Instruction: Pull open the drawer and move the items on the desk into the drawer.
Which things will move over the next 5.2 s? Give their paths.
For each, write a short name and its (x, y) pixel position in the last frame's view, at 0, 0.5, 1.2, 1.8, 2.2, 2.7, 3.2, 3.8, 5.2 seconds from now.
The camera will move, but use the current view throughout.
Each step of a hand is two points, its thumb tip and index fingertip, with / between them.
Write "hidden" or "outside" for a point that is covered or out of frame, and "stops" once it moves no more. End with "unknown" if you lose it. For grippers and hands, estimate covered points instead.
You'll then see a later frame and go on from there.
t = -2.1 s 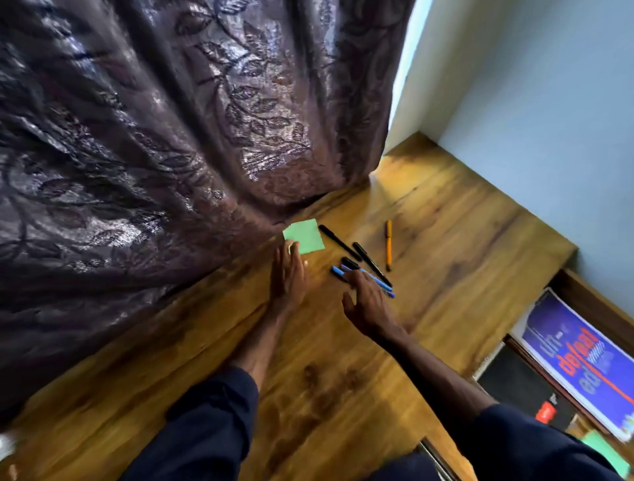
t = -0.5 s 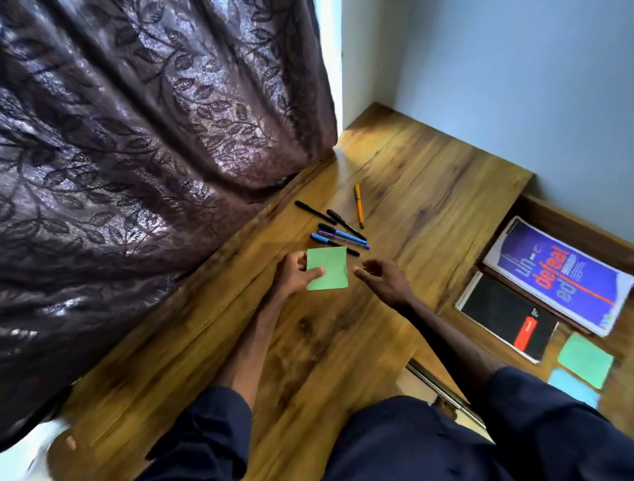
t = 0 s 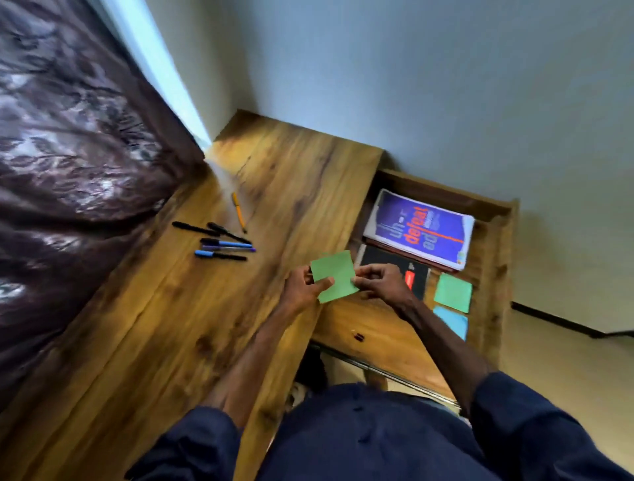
green sticky note pad: (335, 276) (448, 348) (448, 361) (446, 364) stops
black pen with light blue cap: (220, 256) (220, 256) (220, 256) (220, 256) (220, 256) (220, 256) (220, 256) (220, 256) (218, 282)
left hand: (331, 283)/(324, 274) (409, 320)/(409, 317) (419, 340)/(422, 339) (416, 348)/(421, 347) (417, 348)/(421, 348) (385, 307)/(389, 308) (259, 291)/(262, 285) (208, 290)/(207, 284) (213, 271)/(217, 279)
right hand: (355, 282)/(355, 277) (466, 339)/(456, 334) (466, 353)/(457, 347) (440, 365)/(436, 351) (445, 372)/(438, 351) (408, 308)/(396, 298) (298, 283)/(284, 279) (230, 257)/(234, 250) (237, 239)/(240, 244)

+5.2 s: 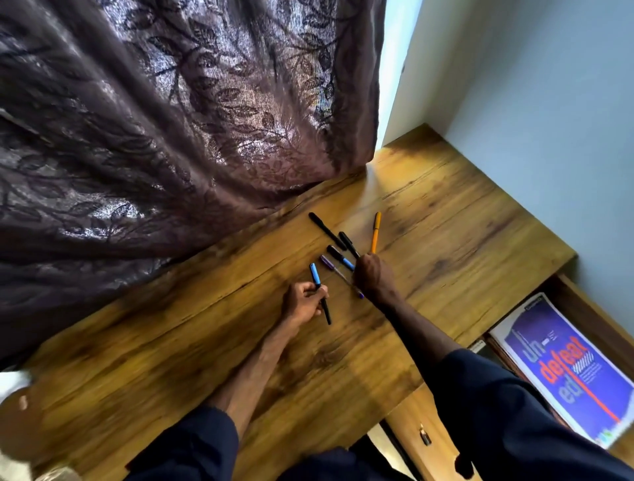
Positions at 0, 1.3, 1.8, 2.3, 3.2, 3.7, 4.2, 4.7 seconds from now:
black pen with light blue cap: (320, 293) (467, 443) (471, 457) (456, 454) (454, 454) (451, 455) (449, 458) (447, 451)
light blue pen with black cap: (348, 263) (507, 443) (500, 461) (494, 469) (490, 456) (480, 456) (460, 450) (456, 447)
left hand: (325, 286)/(324, 295) (473, 428)/(469, 425) (472, 439)/(470, 432) (456, 437)/(448, 418) (449, 429)/(450, 422) (440, 424)/(441, 424) (439, 428)/(439, 426) (432, 423)/(434, 423)
right hand: (364, 268)/(363, 273) (508, 470)/(510, 474) outside outside outside (490, 479)/outside (477, 472)/(471, 468) (472, 470)/(469, 467)

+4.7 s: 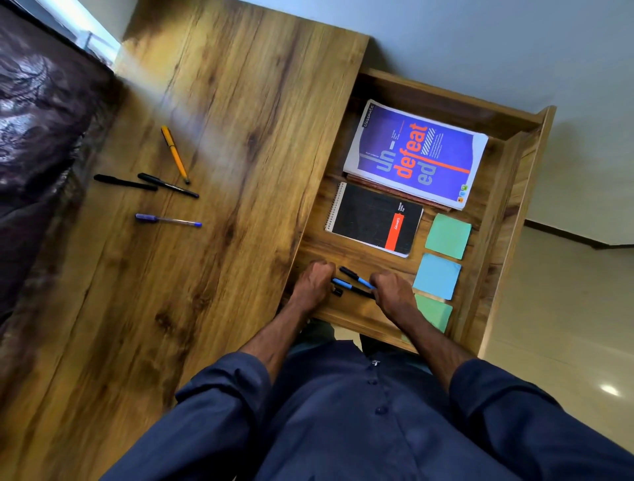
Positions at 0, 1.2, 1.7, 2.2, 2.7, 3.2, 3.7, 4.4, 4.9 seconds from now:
matte black pen: (126, 182) (126, 182) (126, 182) (126, 182) (126, 182) (124, 182) (157, 184) (341, 258) (341, 271)
glossy black pen: (168, 185) (168, 185) (168, 185) (168, 185) (168, 185) (167, 186) (204, 185) (364, 254) (372, 275)
left hand: (331, 278)/(333, 277) (328, 275)/(328, 276) (301, 241)/(299, 238) (161, 248)/(162, 247) (153, 231)/(153, 232) (118, 183)/(124, 194) (150, 181)/(153, 197) (346, 263)/(339, 273) (350, 276)/(346, 285)
right hand: (377, 289)/(375, 288) (376, 289)/(375, 290) (311, 229)/(312, 229) (190, 233)/(190, 224) (181, 221)/(179, 222) (177, 197)/(185, 194) (212, 204)/(220, 200) (375, 273)/(379, 273) (395, 290)/(400, 297)

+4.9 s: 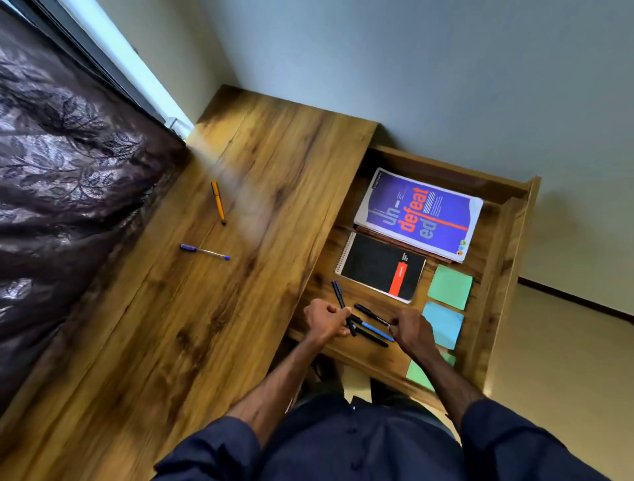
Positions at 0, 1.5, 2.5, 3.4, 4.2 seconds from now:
matte black pen: (344, 307) (352, 309) (373, 310) (370, 310) hidden
left hand: (350, 310)/(346, 318) (358, 311)/(353, 319) (346, 316)/(345, 316) (344, 312)/(343, 312) (221, 251)/(223, 252)
right hand: (395, 332)/(399, 339) (369, 303)/(369, 306) (379, 313)/(378, 312) (373, 308)/(375, 311) (255, 249)/(258, 249)

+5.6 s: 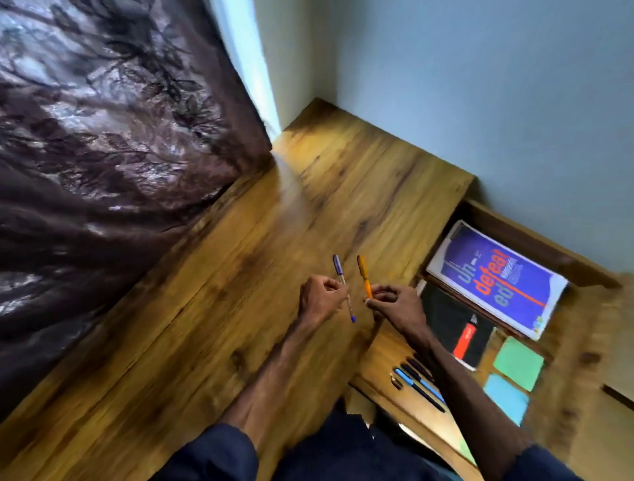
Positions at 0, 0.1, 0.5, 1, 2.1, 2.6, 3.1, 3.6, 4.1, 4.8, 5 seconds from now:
orange pen: (366, 281) (392, 297) (455, 358) (440, 365) (439, 365) (438, 364) (441, 366) stops
clear pen with purple-blue cap: (344, 289) (365, 301) (420, 340) (416, 354) (418, 359) (416, 360) (429, 351) (461, 347) (448, 358) stops
left hand: (348, 287)/(344, 297) (369, 301)/(366, 312) (425, 343)/(423, 350) (424, 361)/(423, 364) (426, 363)/(422, 364) (425, 364)/(420, 365) (440, 358)/(432, 353) (442, 361)/(437, 358) (430, 367)/(428, 364) (423, 367)/(418, 364) (425, 369)/(420, 365)
right hand: (366, 304)/(371, 296) (392, 321)/(399, 313) (462, 380)/(465, 375) (460, 382)/(455, 375) (458, 377)/(452, 375) (459, 376)/(453, 375) (446, 362)/(437, 356) (470, 359)/(470, 351) (462, 372)/(461, 368) (459, 371)/(461, 371) (467, 372)/(467, 375)

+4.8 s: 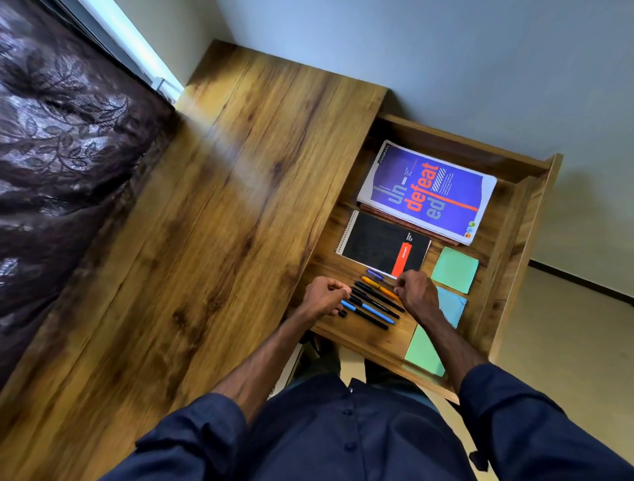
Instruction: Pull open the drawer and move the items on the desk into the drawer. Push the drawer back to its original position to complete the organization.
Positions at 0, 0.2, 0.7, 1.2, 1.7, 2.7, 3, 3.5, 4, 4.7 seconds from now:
wooden desk drawer: (414, 255) (414, 255) (414, 255) (414, 255) (414, 255) (414, 255) (419, 258) (382, 229) (336, 214) (330, 217)
left hand: (347, 291)/(346, 289) (348, 291)/(347, 289) (368, 303)/(369, 303) (421, 306)/(425, 309) (551, 363)/(548, 363) (527, 298)/(533, 315) (510, 291)/(529, 315) (436, 277)/(453, 283) (310, 266)/(348, 263) (285, 244)/(317, 250)
right hand: (396, 289)/(398, 289) (401, 288)/(401, 291) (412, 306)/(412, 307) (469, 289)/(470, 291) (571, 332)/(566, 335) (528, 261)/(539, 267) (522, 273)/(513, 272) (467, 236)/(458, 249) (354, 187)/(366, 212) (324, 181)/(339, 202)

